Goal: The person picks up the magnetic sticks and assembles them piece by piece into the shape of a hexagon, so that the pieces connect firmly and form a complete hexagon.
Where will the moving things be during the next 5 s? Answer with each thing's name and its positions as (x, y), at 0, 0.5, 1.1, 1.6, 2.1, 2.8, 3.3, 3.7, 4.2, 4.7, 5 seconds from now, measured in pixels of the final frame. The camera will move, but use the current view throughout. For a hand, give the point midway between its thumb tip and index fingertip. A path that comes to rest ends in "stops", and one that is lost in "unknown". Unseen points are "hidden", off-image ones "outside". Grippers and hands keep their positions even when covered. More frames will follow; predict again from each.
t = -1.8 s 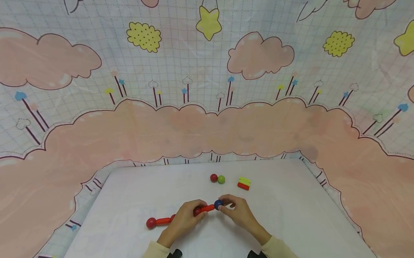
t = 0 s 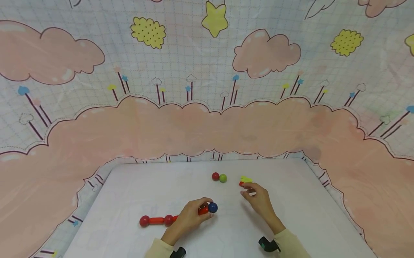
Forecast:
chain of red magnetic balls and sticks: (169, 219) (168, 220) (167, 220) (166, 221) (167, 221) (166, 221) (166, 221) (166, 221) (160, 221) (155, 221) (155, 221)
blue magnetic ball: (213, 207) (213, 208) (212, 207) (211, 208) (210, 208) (211, 208) (211, 207) (211, 208) (205, 209) stops
red magnetic stick: (243, 184) (246, 185) (245, 186) (245, 190) (242, 192) (234, 198) (227, 204) (222, 205) (216, 207) (212, 209) (212, 209)
right hand: (238, 189) (244, 186) (245, 188) (244, 191) (242, 194) (234, 199) (227, 204) (221, 204) (216, 205) (216, 197) (220, 186)

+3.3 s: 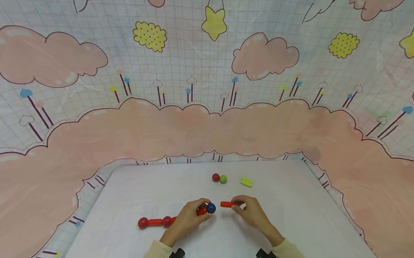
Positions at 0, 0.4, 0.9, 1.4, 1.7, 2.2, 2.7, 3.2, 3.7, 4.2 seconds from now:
chain of red magnetic balls and sticks: (167, 221) (167, 221) (161, 221) (156, 221) stops
blue magnetic ball: (211, 208) (211, 208) (205, 210) (202, 211) stops
red magnetic stick: (227, 204) (222, 205) (216, 207) (212, 209) stops
right hand: (227, 205) (221, 204) (216, 206) (216, 197) (220, 187) (216, 177) (212, 174) (210, 176) (213, 173) (217, 176)

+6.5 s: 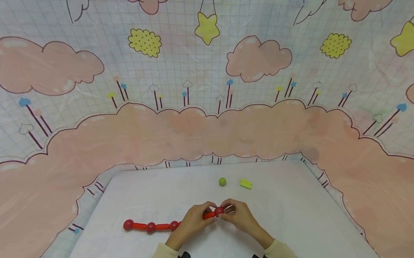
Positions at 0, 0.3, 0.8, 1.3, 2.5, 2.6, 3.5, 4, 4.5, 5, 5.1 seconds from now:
chain of red magnetic balls and sticks: (151, 228) (150, 228) (150, 228) (150, 228) (149, 228) (148, 228) (148, 228) (149, 228) (150, 228) (157, 220) (158, 218)
red magnetic stick: (209, 215) (208, 215) (208, 214) (207, 215) (207, 214) (207, 214) (207, 214) (207, 212) (207, 210) (213, 207) (213, 206)
red magnetic ball: (219, 211) (219, 212) (218, 211) (218, 212) (217, 211) (217, 211) (216, 210) (217, 208) (217, 206) (222, 202) (223, 201)
yellow-green magnetic stick: (246, 185) (246, 185) (246, 185) (246, 185) (244, 187) (244, 187) (236, 199) (231, 202) (227, 202) (233, 199) (234, 198)
left hand: (212, 213) (213, 213) (212, 213) (212, 213) (211, 212) (211, 212) (211, 212) (211, 209) (211, 208) (197, 207) (192, 207)
right hand: (215, 211) (221, 206) (236, 195) (242, 188) (243, 189) (242, 189) (234, 199) (229, 202) (226, 203) (230, 199) (232, 198)

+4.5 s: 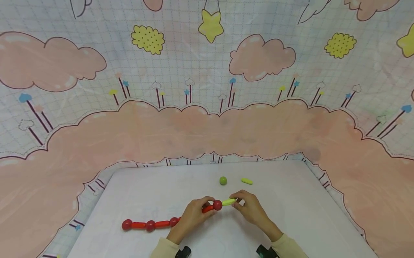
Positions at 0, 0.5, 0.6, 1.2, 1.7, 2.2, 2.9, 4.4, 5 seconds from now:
chain of red magnetic balls and sticks: (151, 226) (158, 218) (159, 216) (166, 214) (167, 213) (163, 213) (162, 214) (168, 222) (176, 233)
blue magnetic ball: hidden (203, 211) (204, 209) (208, 207) (208, 204) (206, 203) (205, 202) (201, 198) (196, 203)
red magnetic stick: (208, 209) (213, 206) (214, 205) (219, 202) (218, 204) (217, 203) (216, 202) (211, 200) (206, 202)
red magnetic ball: (217, 205) (223, 201) (224, 200) (228, 199) (228, 202) (227, 203) (226, 201) (222, 199) (216, 200)
yellow-green magnetic stick: (228, 201) (234, 198) (235, 197) (239, 197) (239, 204) (238, 207) (236, 205) (231, 204) (227, 203)
left hand: (212, 206) (198, 206) (193, 205) (169, 212) (169, 214) (161, 215) (160, 216) (167, 224) (176, 225)
right hand: (226, 202) (231, 198) (232, 197) (237, 197) (237, 204) (236, 209) (234, 206) (229, 206) (225, 204)

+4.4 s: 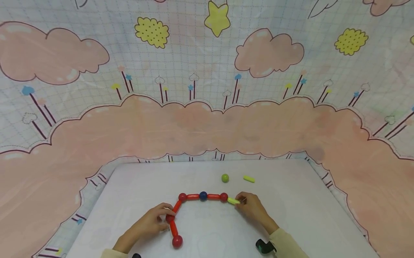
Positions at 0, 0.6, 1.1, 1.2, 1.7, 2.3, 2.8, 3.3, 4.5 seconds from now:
chain of red magnetic balls and sticks: (170, 219) (178, 230) (175, 233) (175, 233) (184, 236) (187, 239) stops
blue magnetic ball: (203, 196) (198, 200) (194, 201) (193, 200) (184, 200) hidden hidden hidden hidden
red magnetic stick: (213, 197) (208, 199) (204, 199) (203, 197) (194, 197) (194, 199) hidden hidden hidden
red magnetic ball: (224, 197) (219, 198) (214, 196) (213, 195) (205, 195) (203, 195) (203, 194) hidden hidden
yellow-green magnetic stick: (234, 201) (229, 200) (224, 198) (223, 198) (214, 197) (213, 195) stops
left hand: (169, 220) (178, 222) (180, 206) (179, 206) (174, 210) (188, 195) (203, 193) (207, 195) (207, 195)
right hand: (231, 203) (227, 201) (222, 200) (221, 200) (212, 199) (212, 196) (213, 194) (213, 193) (221, 178)

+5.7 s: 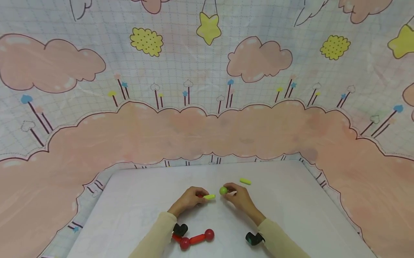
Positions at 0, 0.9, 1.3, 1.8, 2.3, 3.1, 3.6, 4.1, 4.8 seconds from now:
yellow-green magnetic stick: (245, 181) (245, 181) (245, 181) (245, 181) (245, 180) (246, 181) (247, 184) (244, 189) (235, 195)
right hand: (219, 191) (218, 191) (230, 182) (241, 178) (243, 180) (243, 181) (244, 184) (241, 190) (231, 195)

